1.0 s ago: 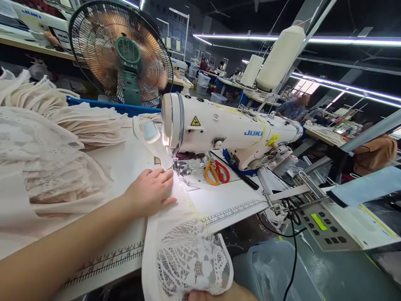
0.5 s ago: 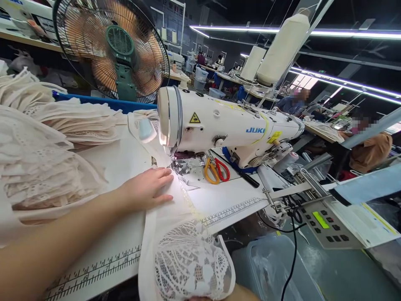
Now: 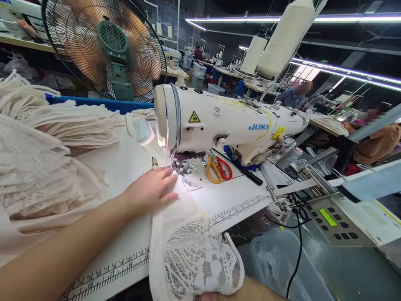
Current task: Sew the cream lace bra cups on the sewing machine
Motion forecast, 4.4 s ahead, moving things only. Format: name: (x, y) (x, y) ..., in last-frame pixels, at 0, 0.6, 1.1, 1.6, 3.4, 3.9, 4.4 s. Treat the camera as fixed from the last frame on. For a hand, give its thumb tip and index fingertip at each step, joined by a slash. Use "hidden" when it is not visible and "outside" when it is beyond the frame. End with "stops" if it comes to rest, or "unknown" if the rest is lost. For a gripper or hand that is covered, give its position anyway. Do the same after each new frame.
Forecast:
cream lace bra: (193, 247) (189, 244) (183, 230) (171, 216) hidden (171, 180) (168, 179)
left hand: (177, 194)/(176, 180) (172, 191)/(173, 183) (181, 199)/(178, 200) (182, 194)/(181, 194) unknown

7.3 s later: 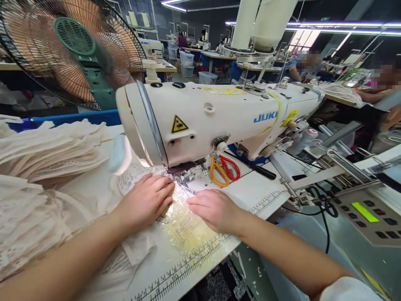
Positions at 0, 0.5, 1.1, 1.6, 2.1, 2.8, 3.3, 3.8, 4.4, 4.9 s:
cream lace bra: (133, 209) (132, 201) (141, 238) (161, 230) (160, 226) (159, 223) (164, 210) (161, 205) (158, 194) (157, 190)
left hand: (172, 196)/(175, 188) (141, 212)/(156, 212) (151, 198)/(149, 203) (158, 198)/(157, 196) (167, 203)/(175, 196) (170, 195)/(173, 192) (161, 210)/(158, 192) (155, 226)/(150, 187) (148, 197)/(145, 168) (147, 191)/(143, 165)
right hand: (196, 213)/(187, 209) (198, 212)/(187, 210) (156, 246)/(157, 238) (177, 239)/(180, 208) (176, 237)/(181, 207) (177, 227)/(181, 204) (184, 215)/(184, 205) (197, 215)/(188, 209) (194, 210)/(181, 193) (200, 214)/(183, 208)

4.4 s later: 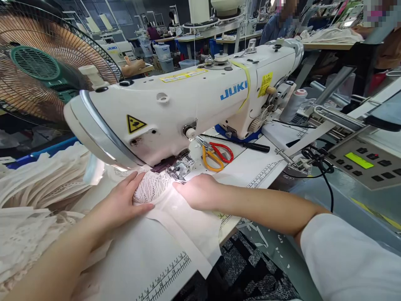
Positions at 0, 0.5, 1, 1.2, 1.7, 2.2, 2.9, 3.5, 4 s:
cream lace bra: (157, 194) (153, 191) (150, 187) (150, 187) (141, 184) (137, 180) (137, 178) (130, 173) (102, 186)
left hand: (149, 199)/(141, 174) (146, 194)/(138, 171) (142, 186)/(134, 175) (161, 196)/(162, 186) (188, 223)/(193, 212) (169, 206)/(184, 199) (156, 193)/(172, 190) (142, 180)/(144, 179) (110, 197)/(108, 188)
right hand: (193, 201)/(178, 189) (199, 203)/(183, 201) (199, 202)/(186, 202) (204, 203)/(191, 204) (207, 204)/(199, 206) (199, 195)/(191, 196) (196, 198)/(178, 183) (201, 206)/(184, 193) (197, 206)/(186, 199)

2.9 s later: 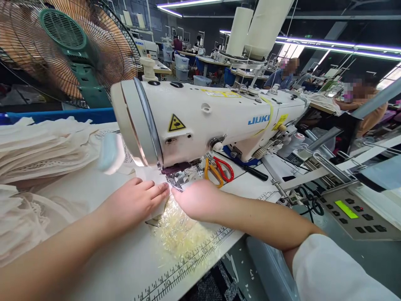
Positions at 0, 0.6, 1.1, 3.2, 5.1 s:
cream lace bra: (141, 174) (135, 167) (109, 174) (125, 181) (125, 181)
left hand: (151, 195)/(166, 196) (140, 178)/(140, 176) (102, 188)/(102, 177) unknown
right hand: (192, 210)/(174, 190) (194, 221)/(178, 202) (190, 220)/(178, 210) unknown

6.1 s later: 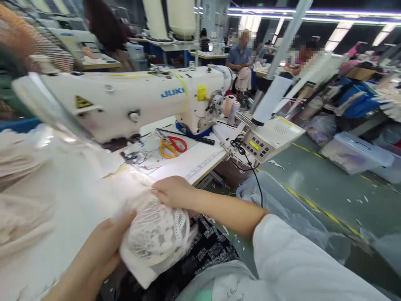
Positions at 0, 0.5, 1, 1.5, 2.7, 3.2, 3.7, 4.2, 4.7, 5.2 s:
cream lace bra: (154, 230) (149, 239) (156, 233) (158, 225) (148, 219) (145, 216) (143, 212) (132, 220) (119, 210) (114, 206)
left hand: (142, 214)/(141, 207) (135, 212)/(136, 222) (134, 194)/(130, 182) (133, 196)/(130, 185) (122, 182)/(126, 174) unknown
right hand: (153, 193)/(159, 196) (168, 264)/(151, 256) (168, 260)/(161, 240) (176, 256)/(165, 237) (155, 232)/(140, 239) unknown

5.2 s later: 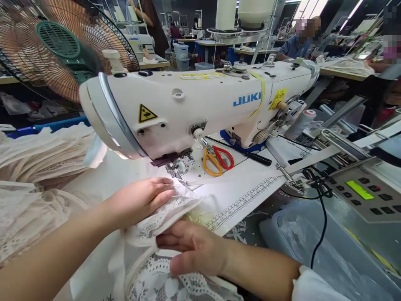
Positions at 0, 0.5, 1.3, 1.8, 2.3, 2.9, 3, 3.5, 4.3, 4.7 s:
cream lace bra: (160, 238) (156, 231) (150, 245) (154, 266) (150, 246) (148, 224) (146, 223) (141, 212) (140, 229) (158, 219)
left hand: (175, 189)/(174, 193) (175, 191)/(173, 188) (166, 221)/(178, 216) (172, 226)/(185, 206) (171, 212)/(182, 201) (158, 194)/(173, 187) (155, 191)/(171, 185) (147, 180)/(159, 176) (142, 183)/(135, 189) (156, 197)/(162, 197)
right hand: (163, 281)/(139, 239) (160, 262)/(132, 247) (153, 280)/(158, 282) (200, 204)/(192, 204) (196, 202)/(187, 200) (190, 199)/(174, 183) (191, 200)/(174, 183) (192, 199)/(174, 183) (157, 243)/(154, 227) (181, 217)/(181, 220)

